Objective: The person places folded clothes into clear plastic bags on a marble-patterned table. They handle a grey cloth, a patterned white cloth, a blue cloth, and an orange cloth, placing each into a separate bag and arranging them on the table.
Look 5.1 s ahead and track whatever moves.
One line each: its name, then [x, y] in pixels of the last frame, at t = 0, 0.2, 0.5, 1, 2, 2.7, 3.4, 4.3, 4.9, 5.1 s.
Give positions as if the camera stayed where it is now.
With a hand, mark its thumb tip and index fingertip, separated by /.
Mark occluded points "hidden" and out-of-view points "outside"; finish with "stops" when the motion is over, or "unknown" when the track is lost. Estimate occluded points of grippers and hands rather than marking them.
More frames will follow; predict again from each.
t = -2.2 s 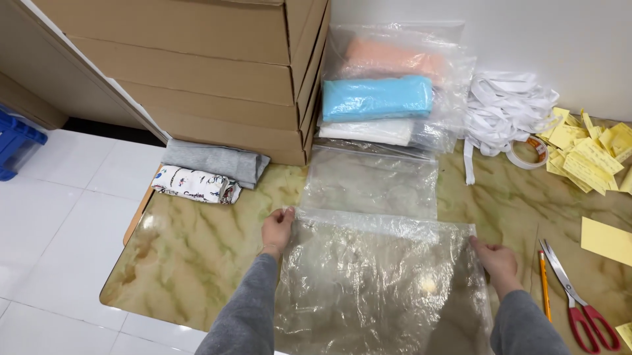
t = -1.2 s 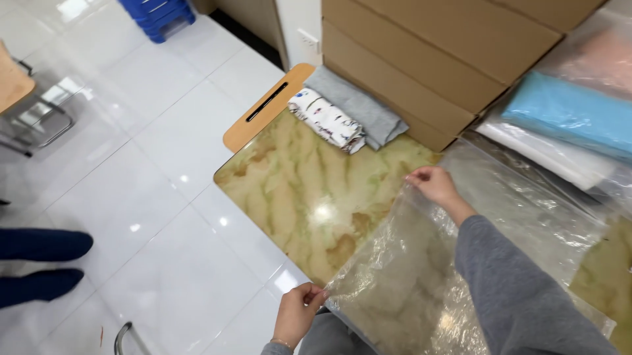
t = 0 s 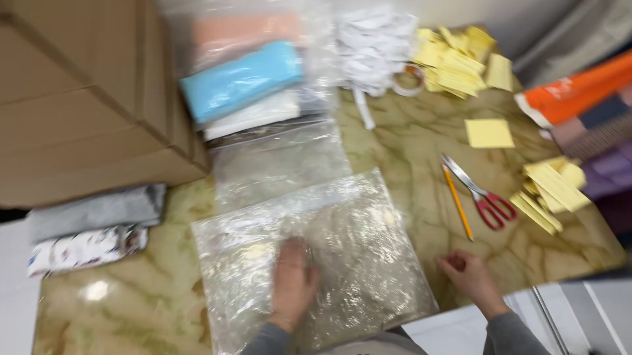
clear plastic zip bag: [311, 266] [303, 265] [304, 263] [333, 263] [352, 265] [367, 262] [413, 269] [402, 286] [425, 266] [438, 273]
folded clear plastic bag: [281, 173] [281, 173] [281, 173] [281, 173] [281, 173] [281, 173] [281, 173] [281, 173] [276, 189] [279, 175]
left hand: [312, 266]/[311, 241] [413, 301]/[419, 284] [434, 313]/[438, 301] [419, 246]/[424, 243] [246, 336]/[231, 333] [316, 298]/[322, 298] [347, 216]/[341, 233] [321, 282]/[312, 289] [308, 227]/[313, 226] [311, 199]/[314, 197]
right hand: [437, 261]/[443, 265] [433, 309]/[444, 306] [429, 312]/[436, 313] [451, 304]/[458, 303] [394, 282]/[391, 270] [377, 331]/[356, 312] [467, 302]/[462, 314] [480, 291]/[489, 285] [511, 254]/[524, 233] [530, 268]/[548, 250]

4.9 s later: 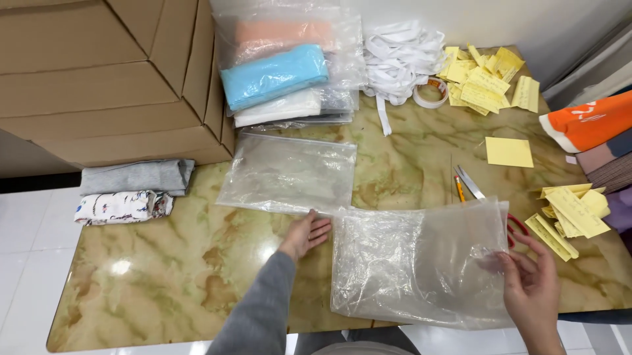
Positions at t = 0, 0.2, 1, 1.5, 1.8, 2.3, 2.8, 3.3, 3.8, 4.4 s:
clear plastic zip bag: [420, 264] [434, 276] [405, 279] [338, 274] [335, 277] [336, 278] [330, 275] [332, 277] [334, 277] [336, 265]
left hand: [312, 212]/[318, 213] [320, 189]/[324, 190] [318, 266]/[341, 275] [262, 273]/[255, 270] [259, 274]/[253, 272] [264, 270]/[256, 275] [329, 305]/[312, 271] [296, 290]/[278, 268] [275, 273]/[257, 251] [255, 258]/[254, 269]
right hand: [504, 258]/[519, 239] [524, 277]/[545, 262] [481, 266]/[474, 247] [408, 243]/[411, 232] [387, 246]/[395, 246] [390, 244]/[398, 249] [315, 305]/[311, 274] [379, 271]/[390, 241] [377, 241]/[391, 216] [392, 247]/[394, 248]

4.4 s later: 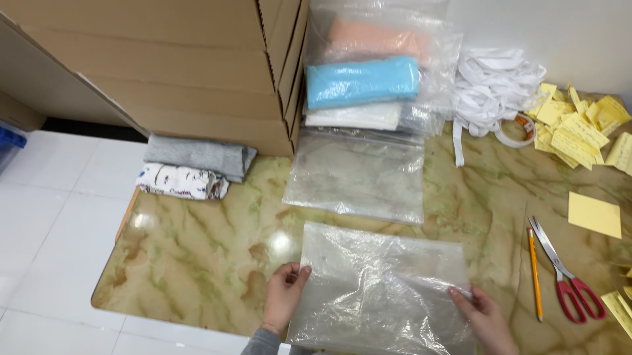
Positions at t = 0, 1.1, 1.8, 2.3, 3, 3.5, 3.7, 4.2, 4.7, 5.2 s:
clear plastic zip bag: [382, 291] [365, 182] stops
clear plastic zip bag: [380, 59] [380, 59] [370, 66] [375, 58] [391, 198] [402, 293] [407, 291] [419, 299] [393, 295] [398, 296]
folded blue cloth: [362, 82] [362, 82] [352, 84] [371, 41] [344, 196] [328, 286] [333, 292] [353, 301] stops
left hand: [308, 266]/[306, 278] [308, 159]/[299, 149] [367, 95]/[373, 64] [372, 46]/[366, 14] unknown
right hand: [451, 290]/[451, 291] [413, 141]/[440, 137] [414, 93]/[421, 98] [409, 106]/[413, 120] [478, 231]/[434, 216] [495, 306]/[493, 294] [494, 286]/[491, 275] [500, 288]/[502, 263] [505, 282]/[503, 267] [503, 287]/[504, 272]

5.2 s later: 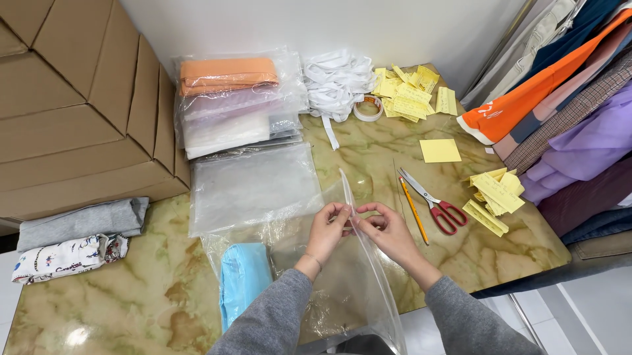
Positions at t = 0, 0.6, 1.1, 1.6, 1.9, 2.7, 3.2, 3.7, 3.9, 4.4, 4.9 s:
clear plastic zip bag: [301, 271] [306, 267] [319, 278] [336, 270] [327, 269] [312, 273] [323, 259] [255, 274] [255, 259] stops
folded blue cloth: [246, 286] [246, 286] [246, 286] [249, 309] [233, 316] [234, 293] [286, 252] [446, 234] [376, 224] [51, 347] [70, 296]
left hand: [348, 207]/[353, 211] [358, 218]/[357, 223] [373, 221]/[369, 227] [237, 305]/[224, 300] [205, 315]/[221, 312] [207, 310]/[224, 302] [180, 319]/[191, 308] [168, 313]/[131, 314] [181, 284]/[174, 257] outside outside
right hand: [357, 223]/[357, 212] [403, 286]/[413, 266] [335, 259]/[326, 252] [275, 295]/[275, 297] [234, 313]/[251, 285] [244, 286]/[247, 262] [301, 242]/[291, 221] [467, 235]/[450, 193] [410, 232]/[386, 185] [60, 344]/[83, 292] [108, 278]/[131, 249]

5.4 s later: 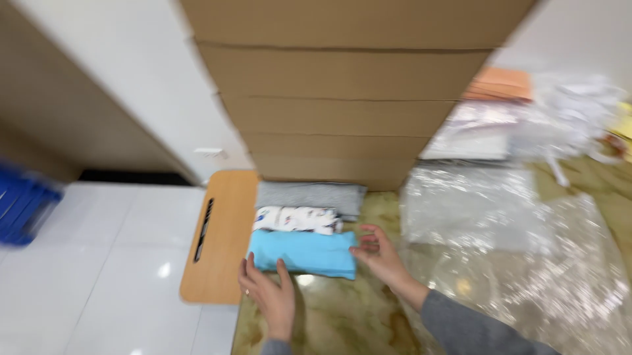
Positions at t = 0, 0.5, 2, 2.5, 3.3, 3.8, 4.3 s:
clear plastic zip bag: [518, 286] [511, 299] [527, 314] [493, 298] [491, 315] [500, 315] [502, 312]
left hand: [280, 262]/[253, 255] [432, 332]/[410, 318] outside outside [398, 226]/[392, 229] [413, 229]/[412, 231] [405, 227]/[404, 226]
right hand: [354, 251]/[360, 232] outside [418, 220]/[414, 218] [401, 201]/[406, 204] [589, 240]/[592, 244] [568, 230]/[572, 235] [576, 230]/[584, 231]

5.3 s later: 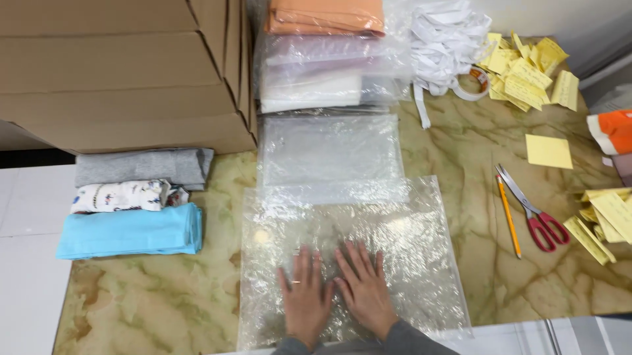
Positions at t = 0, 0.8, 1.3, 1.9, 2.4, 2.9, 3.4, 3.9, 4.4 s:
clear plastic zip bag: [351, 264] [361, 274] [361, 267] [409, 279] [460, 261] [422, 275] [407, 288] [408, 293] [377, 286]
left hand: [329, 276]/[311, 247] [344, 328]/[334, 295] [273, 319]/[246, 310] [380, 312]/[381, 313] [403, 198]/[390, 203] [352, 236]/[340, 253] [327, 266]/[316, 281] [337, 252]/[332, 252] [299, 291]/[293, 293]
right hand: [344, 273]/[345, 242] [420, 325]/[419, 292] [454, 293]/[451, 265] [414, 343]/[396, 321] [488, 320]/[473, 309] [477, 308]/[473, 311] [472, 314]/[482, 322] [475, 321]/[489, 325] [445, 275]/[454, 272]

